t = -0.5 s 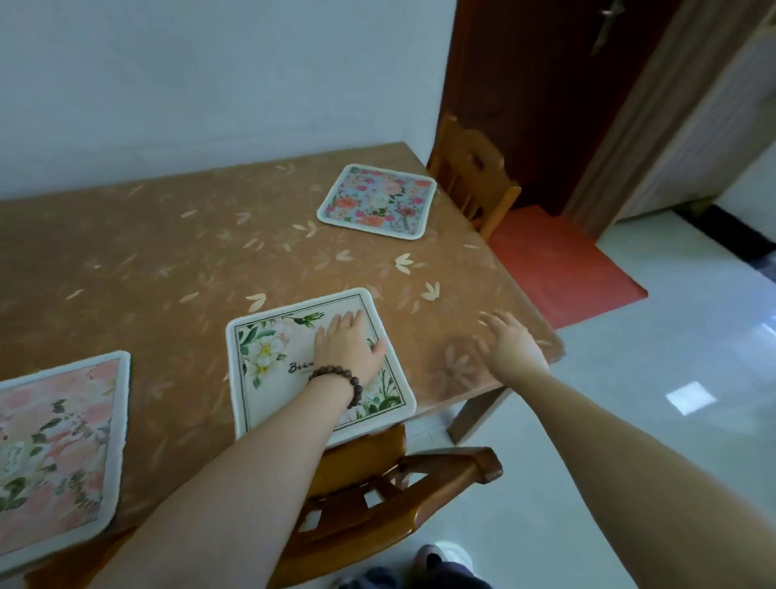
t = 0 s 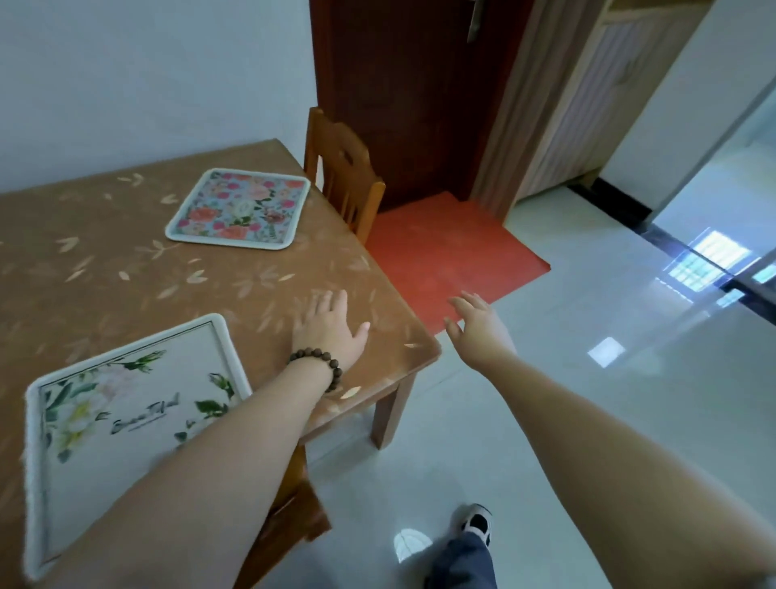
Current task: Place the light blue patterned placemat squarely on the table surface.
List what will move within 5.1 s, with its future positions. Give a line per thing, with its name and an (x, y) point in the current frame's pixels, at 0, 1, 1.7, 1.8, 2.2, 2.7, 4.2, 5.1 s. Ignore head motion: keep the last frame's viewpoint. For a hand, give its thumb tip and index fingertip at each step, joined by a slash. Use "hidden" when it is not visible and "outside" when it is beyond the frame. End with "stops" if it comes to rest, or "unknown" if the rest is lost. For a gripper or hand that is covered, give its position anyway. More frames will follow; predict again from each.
light blue floral placemat: (240, 208) (240, 208) (240, 208) (240, 208) (240, 208) (252, 211) (237, 226) (262, 236)
left hand: (365, 318)/(341, 287) (401, 179)/(366, 173) (292, 170)/(259, 180) (288, 185)/(257, 196) (274, 203)/(252, 224) (281, 212)/(262, 235) (220, 238)/(179, 259) (288, 241)/(257, 261)
right hand: (448, 316)/(450, 296) (462, 175)/(453, 164) (320, 138)/(307, 135) (305, 145)/(291, 142) (275, 166)/(255, 164) (279, 181)/(249, 173) (290, 201)/(251, 180) (274, 197)/(237, 192)

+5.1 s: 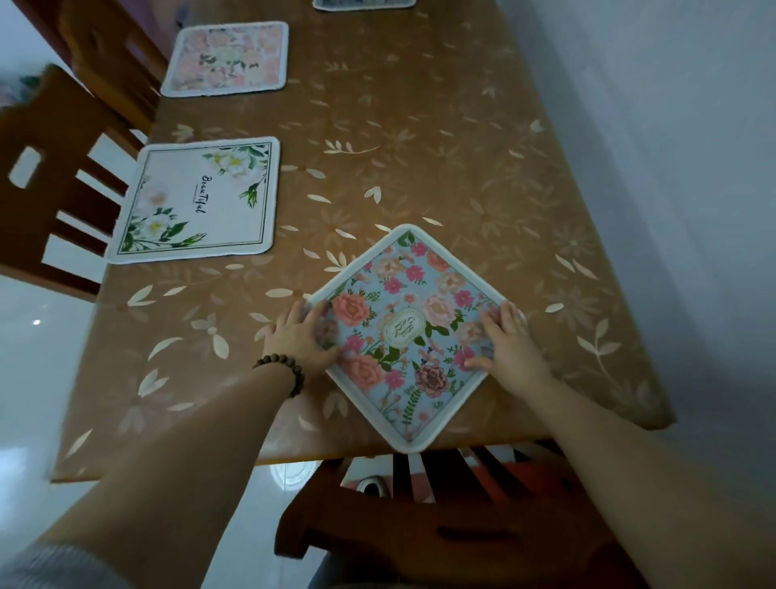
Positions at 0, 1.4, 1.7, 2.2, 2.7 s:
light blue floral placemat: (405, 328) (417, 321) (417, 322) (418, 331) (421, 353)
left hand: (345, 345)/(324, 298) (351, 416)/(333, 355) (357, 413)/(337, 347) (357, 430)/(343, 364) (348, 444)/(343, 387)
right hand: (459, 357)/(485, 306) (457, 314)/(486, 278) (466, 378)/(496, 328) (465, 395)/(493, 344) (478, 428)/(500, 365)

